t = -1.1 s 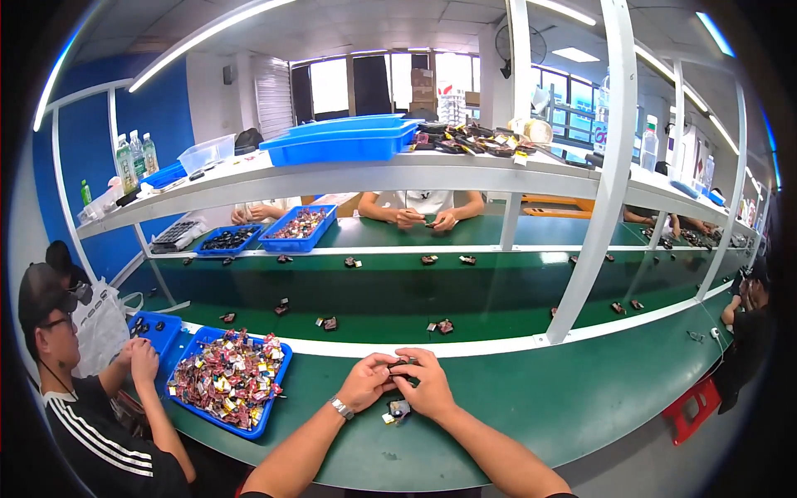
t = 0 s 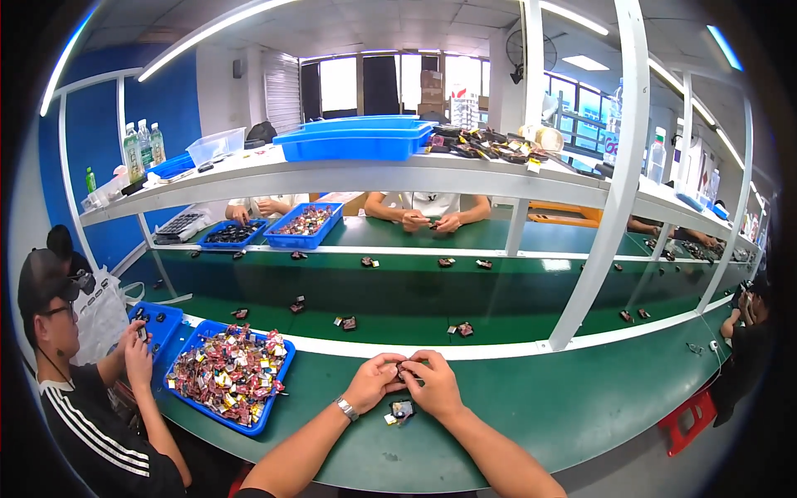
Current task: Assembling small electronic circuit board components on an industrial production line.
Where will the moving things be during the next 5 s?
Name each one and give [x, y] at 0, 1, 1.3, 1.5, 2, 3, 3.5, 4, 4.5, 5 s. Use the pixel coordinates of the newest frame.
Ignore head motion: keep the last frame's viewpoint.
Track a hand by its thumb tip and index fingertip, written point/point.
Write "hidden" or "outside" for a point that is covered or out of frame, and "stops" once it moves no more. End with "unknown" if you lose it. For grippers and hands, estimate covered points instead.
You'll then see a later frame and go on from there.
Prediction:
small black circuit module with wired battery: [406, 372] [412, 377] [420, 360] [507, 320] [527, 321] stops
small black circuit module with wired battery: [464, 330] [464, 330] [464, 330] [464, 330] [495, 316] [393, 381] [403, 379] [407, 379] stops
left hand: [395, 368]/[402, 359] [400, 370]/[405, 364] [392, 363]/[395, 354] [390, 365]/[394, 359] [389, 365]/[397, 366] [401, 375]/[410, 362] [403, 385]/[413, 367] [401, 378]/[412, 368] stops
right hand: [407, 372]/[407, 365] [408, 369]/[410, 362] [421, 356]/[424, 350] [508, 315]/[513, 317] [487, 333]/[503, 321] [419, 384]/[413, 373] [415, 385]/[413, 379] [411, 386]/[410, 381] [407, 384]/[406, 377] [404, 385]/[402, 378]

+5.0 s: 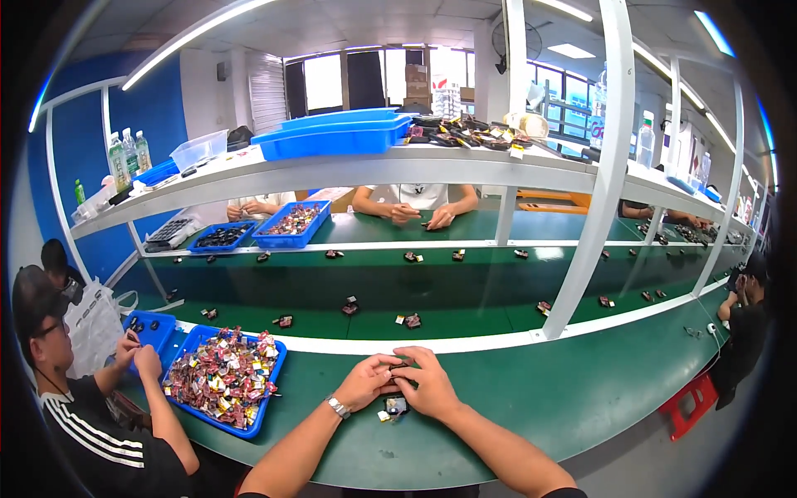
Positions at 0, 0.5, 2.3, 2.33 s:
right hand: [397, 381]/[394, 373] [398, 379]/[395, 370] [406, 366]/[408, 356] [405, 367]/[408, 357]

